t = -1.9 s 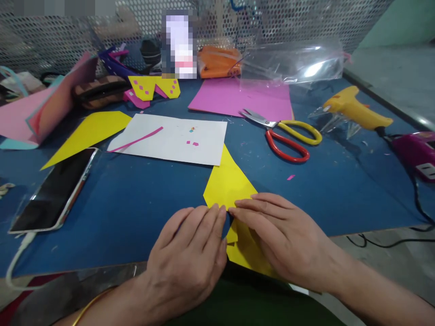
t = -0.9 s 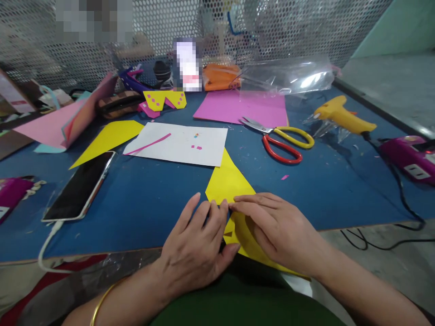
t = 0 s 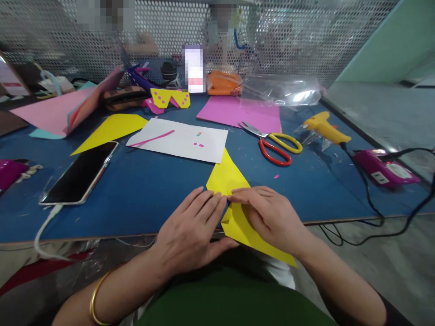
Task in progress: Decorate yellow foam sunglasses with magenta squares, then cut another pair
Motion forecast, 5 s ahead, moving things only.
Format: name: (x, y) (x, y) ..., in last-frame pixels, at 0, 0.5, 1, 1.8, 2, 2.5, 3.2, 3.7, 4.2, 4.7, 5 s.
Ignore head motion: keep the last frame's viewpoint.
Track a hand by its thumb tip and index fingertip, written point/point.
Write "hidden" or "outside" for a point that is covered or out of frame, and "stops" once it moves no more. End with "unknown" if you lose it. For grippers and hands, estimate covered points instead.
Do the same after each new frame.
left hand: (238, 242)/(228, 201) (224, 252)/(227, 211) (219, 251)/(227, 221) (218, 259)/(225, 211) (214, 258)/(227, 221) (215, 258)/(227, 220) (208, 199)/(212, 188) (214, 194)/(212, 196) (214, 192)/(211, 195) (214, 189)/(210, 193) (213, 189)/(208, 192)
right hand: (249, 204)/(232, 200) (250, 223)/(229, 216) (254, 214)/(228, 198) (239, 213)/(223, 195) (242, 213)/(224, 195) (238, 213)/(223, 195) (228, 190)/(221, 180) (222, 190)/(225, 193) (224, 187)/(227, 192) stops

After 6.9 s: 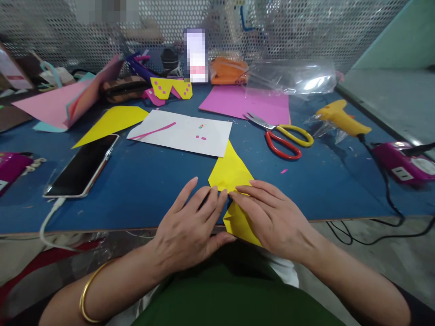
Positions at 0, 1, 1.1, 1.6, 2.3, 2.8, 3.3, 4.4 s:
left hand: (232, 232)/(228, 193) (232, 230)/(230, 194) (234, 231)/(231, 193) (239, 238)/(232, 193) (224, 248)/(234, 209) (223, 247)/(234, 209) (217, 245)/(233, 209) (228, 248)/(224, 196)
right hand: (247, 211)/(233, 197) (246, 213)/(232, 197) (247, 213)/(233, 197) (251, 210)/(234, 195) (258, 233)/(237, 218) (251, 216)/(233, 197) (241, 206)/(225, 188) (331, 119)/(341, 109)

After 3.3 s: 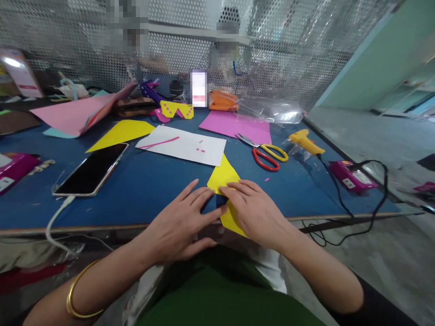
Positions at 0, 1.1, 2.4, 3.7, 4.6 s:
yellow hot glue gun: (304, 141) (305, 136) (251, 174) (251, 173) (255, 171)
left hand: (215, 239)/(229, 207) (224, 239)/(221, 197) (224, 226)/(221, 200) (222, 225)/(221, 199) (221, 223)/(219, 199)
right hand: (235, 205)/(222, 191) (299, 142)/(306, 136) (251, 192)/(239, 178) (251, 194)/(236, 175) (247, 183)/(235, 181)

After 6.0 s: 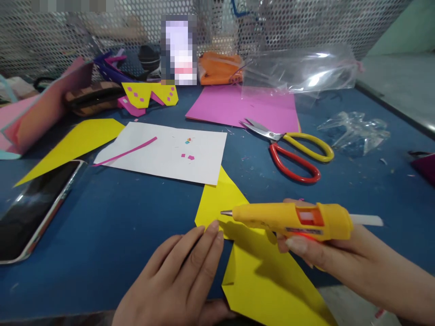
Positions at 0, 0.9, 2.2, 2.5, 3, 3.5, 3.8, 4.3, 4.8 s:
yellow hot glue gun: (299, 221) (318, 265) (360, 280) outside outside outside outside outside outside
left hand: (231, 300)/(222, 241) (235, 303)/(222, 244) (233, 308)/(220, 249) (225, 297)/(219, 259) (212, 316)/(231, 282) (214, 317)/(238, 287) (219, 322)/(237, 285) stops
right hand: (275, 242)/(249, 218) (290, 277)/(273, 254) (323, 285)/(302, 262) outside outside outside outside outside outside

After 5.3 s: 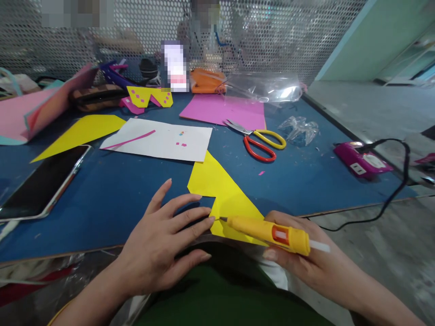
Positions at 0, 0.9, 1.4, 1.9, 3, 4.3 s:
yellow hot glue gun: (273, 234) (302, 221) (329, 108) hidden (305, 122) (305, 122)
left hand: (203, 242)/(215, 224) (206, 253)/(217, 226) (201, 239)/(219, 225) (202, 241)/(218, 226) (202, 237)/(213, 227) (204, 240)/(216, 228)
right hand: (259, 246)/(270, 247) (294, 231)/(276, 228) (310, 119)/(314, 115) unknown

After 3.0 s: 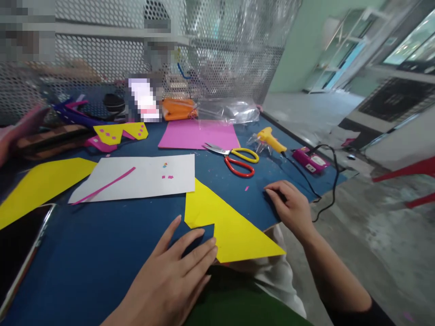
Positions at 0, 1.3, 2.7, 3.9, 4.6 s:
red and yellow handled scissors: (234, 158) (234, 158) (230, 156) (281, 267) (284, 267)
right hand: (268, 189)/(265, 191) (241, 247)/(222, 245) (234, 161)/(235, 152) (296, 282)/(273, 253) (323, 282)/(276, 257)

